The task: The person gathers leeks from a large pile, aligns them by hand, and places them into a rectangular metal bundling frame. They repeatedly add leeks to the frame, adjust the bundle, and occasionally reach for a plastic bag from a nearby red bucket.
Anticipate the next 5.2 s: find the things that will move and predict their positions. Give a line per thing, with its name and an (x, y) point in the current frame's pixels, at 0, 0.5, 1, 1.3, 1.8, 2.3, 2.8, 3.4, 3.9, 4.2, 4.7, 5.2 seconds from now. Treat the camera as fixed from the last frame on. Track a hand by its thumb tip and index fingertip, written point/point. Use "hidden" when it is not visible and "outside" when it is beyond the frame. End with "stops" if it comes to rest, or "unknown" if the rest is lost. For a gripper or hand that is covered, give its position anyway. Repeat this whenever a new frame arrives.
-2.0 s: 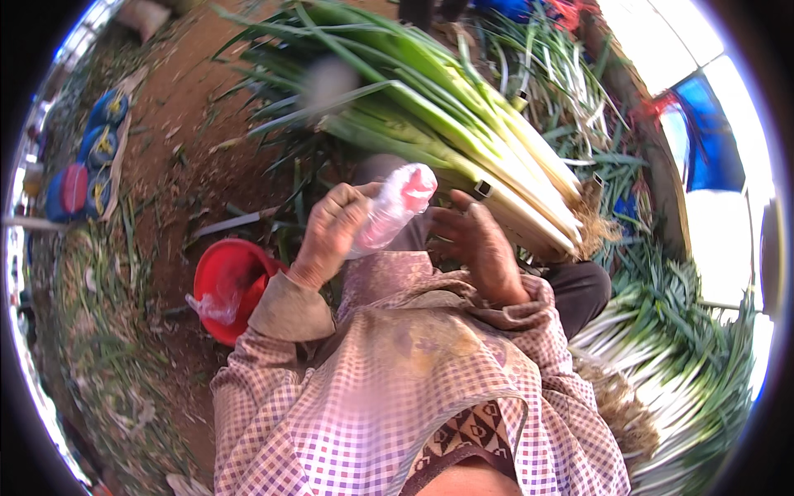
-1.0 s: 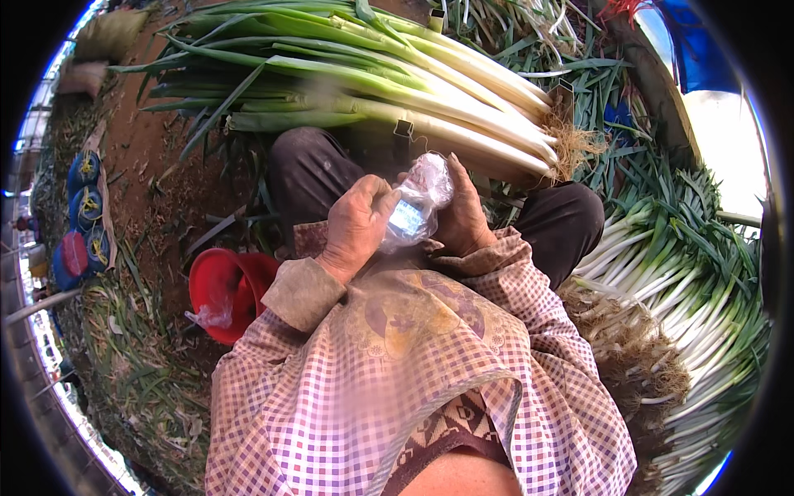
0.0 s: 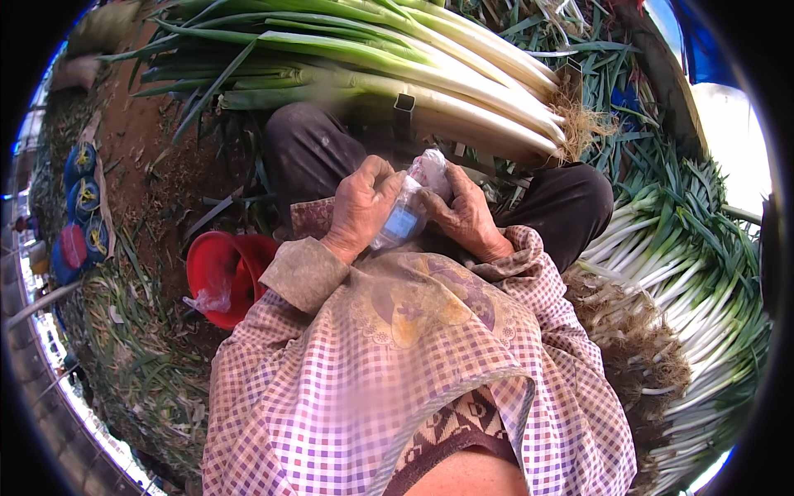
mobile phone wrapped in a clear plastic bag: (409, 206) (403, 218) (404, 221) (402, 211) (410, 175) (410, 171) (423, 158) (426, 154) (426, 154) (425, 155) (429, 154) (391, 142)
left hand: (403, 178)/(390, 180) (408, 182)/(403, 184) (385, 209)/(387, 210) (386, 173)/(388, 180) (391, 173)/(402, 175) (409, 188)/(413, 182) (416, 184)/(422, 167) (419, 176)/(425, 160) (419, 175)/(427, 161) (419, 175)/(426, 160) (421, 174)/(423, 156) (314, 143)/(431, 137)
right hand: (423, 197)/(432, 160) (428, 203)/(428, 170) (437, 208)/(436, 175) (437, 209)/(443, 173) (442, 190)/(448, 170) (438, 194)/(444, 172) (442, 195)/(435, 182) (437, 195)/(435, 176) (435, 197)/(434, 177) (435, 196)/(434, 177) (441, 198)/(437, 177) (437, 223)/(408, 194)

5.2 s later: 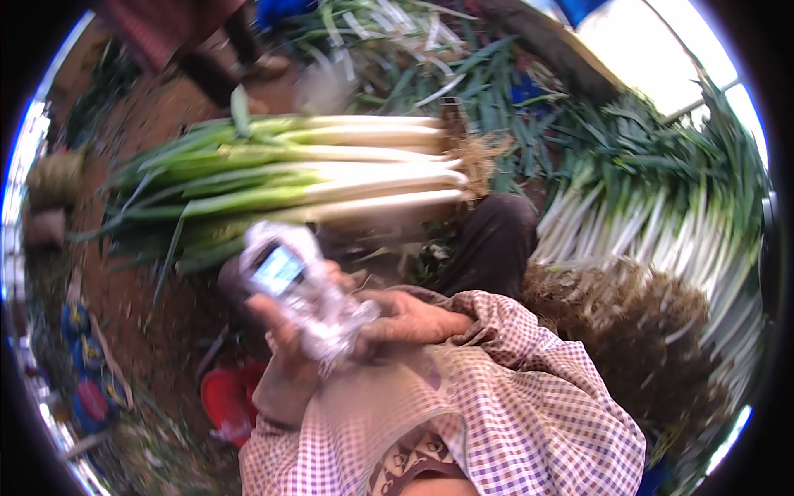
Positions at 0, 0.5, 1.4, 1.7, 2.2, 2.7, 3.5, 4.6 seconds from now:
mobile phone wrapped in a clear plastic bag: (295, 285) (422, 427) (565, 325) (552, 303) (537, 158) (535, 152) (212, 357) (200, 274)
single leek with white stalk and green leaves: hidden hidden (572, 213) (572, 213) (567, 198) (583, 199) (506, 101) (287, 108)
left hand: (241, 311)/(329, 263) outside/(339, 472) (537, 196)/(573, 307) (535, 237)/(539, 274) (571, 210)/(553, 201) (563, 211)/(544, 162) (202, 476)/(177, 249) (174, 365)/(199, 221)
right hand: (362, 326)/(339, 307) (397, 293)/(386, 271) (580, 260)/(591, 258) (569, 267)/(574, 263) (538, 228)/(548, 231) (558, 238)/(546, 239) (529, 175)/(486, 169) (326, 142)/(306, 128)

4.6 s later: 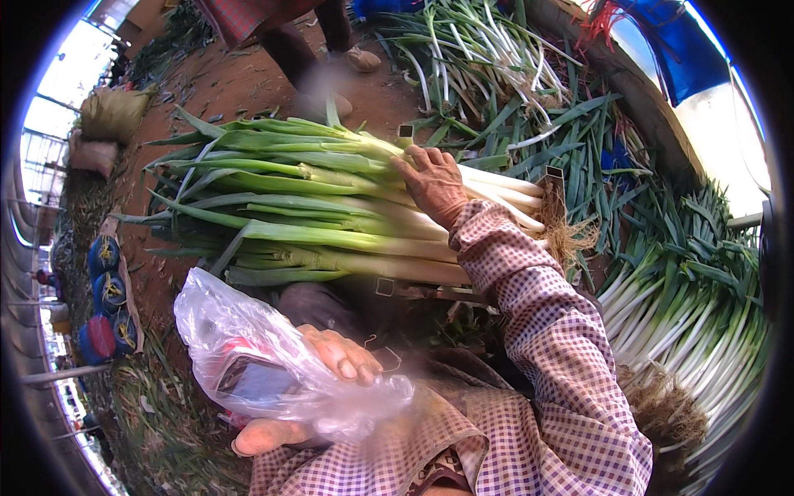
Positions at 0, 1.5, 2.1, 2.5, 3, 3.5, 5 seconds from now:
mobile phone wrapped in a clear plastic bag: (270, 372) (306, 420) (331, 428) (327, 448) (320, 440) (323, 441) (314, 437)
single leek with white stalk and green leaves: (391, 161) (441, 193) stops
long peeled leek leaf: hidden (559, 273) (600, 276) (625, 277) hidden hidden hidden
left hand: (234, 449)/(273, 314) (249, 472)/(336, 379) (258, 489)/(380, 404) outside/(380, 427) outside/(363, 400) outside/(370, 415) (266, 487)/(346, 401)
right hand: (412, 180)/(395, 159) (613, 341)/(608, 339) (513, 393)/(516, 389) (617, 279)/(624, 275) (595, 256)/(601, 246) (590, 257)/(593, 248) (581, 258)/(583, 251)

